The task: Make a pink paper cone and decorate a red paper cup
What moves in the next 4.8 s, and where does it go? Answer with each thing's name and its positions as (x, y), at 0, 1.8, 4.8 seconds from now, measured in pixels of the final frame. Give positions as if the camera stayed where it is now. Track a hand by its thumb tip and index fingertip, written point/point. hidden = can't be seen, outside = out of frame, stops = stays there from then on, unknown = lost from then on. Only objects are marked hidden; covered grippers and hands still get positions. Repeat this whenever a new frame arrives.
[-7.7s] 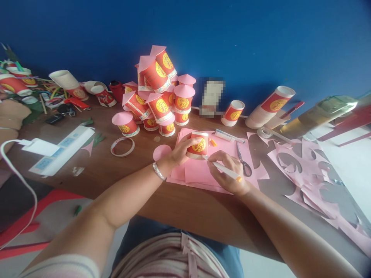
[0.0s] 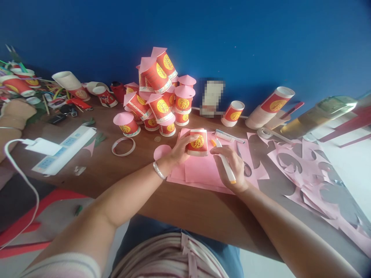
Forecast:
white marker with orange end: (226, 164) (224, 172) (223, 171)
right hand: (215, 156)/(212, 152) (210, 160)/(210, 163) (209, 159)/(209, 163)

